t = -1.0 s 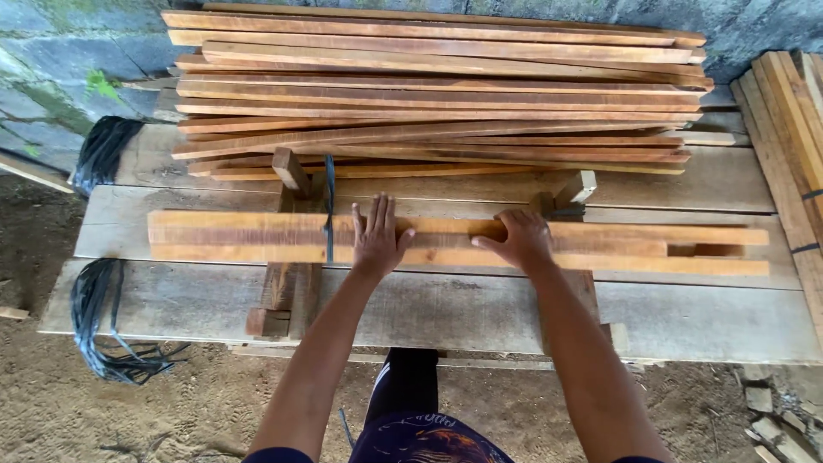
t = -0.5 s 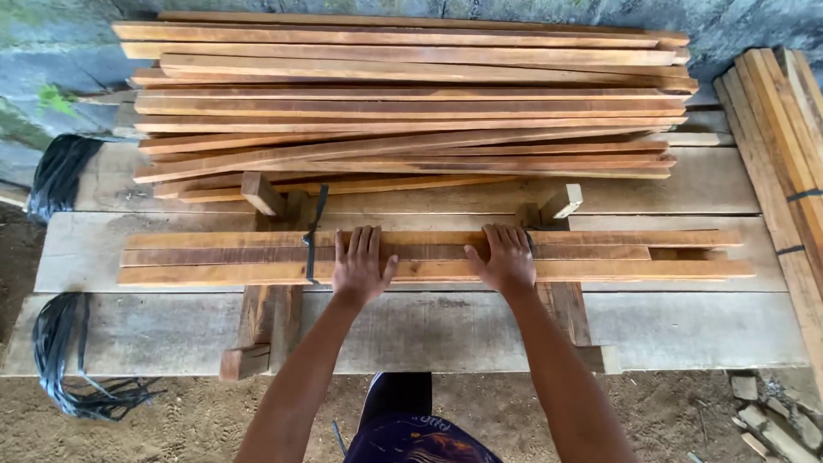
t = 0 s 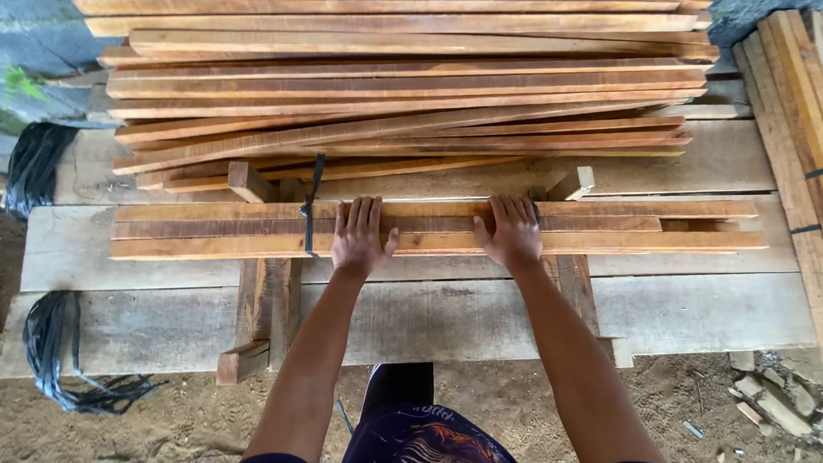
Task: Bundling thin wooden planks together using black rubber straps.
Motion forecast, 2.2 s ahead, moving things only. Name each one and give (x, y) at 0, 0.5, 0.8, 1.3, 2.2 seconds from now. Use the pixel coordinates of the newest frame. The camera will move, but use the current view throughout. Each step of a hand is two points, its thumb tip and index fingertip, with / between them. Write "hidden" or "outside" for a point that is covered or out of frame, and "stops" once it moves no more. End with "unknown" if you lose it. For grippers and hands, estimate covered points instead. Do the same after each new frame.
left hand: (393, 229)/(378, 196) (391, 228)/(378, 195) (392, 230)/(377, 196) (399, 231)/(385, 197) (364, 231)/(359, 245)
right hand: (477, 217)/(490, 199) (481, 215)/(489, 198) (485, 215)/(489, 196) (478, 218)/(492, 199) (439, 192)/(471, 208)

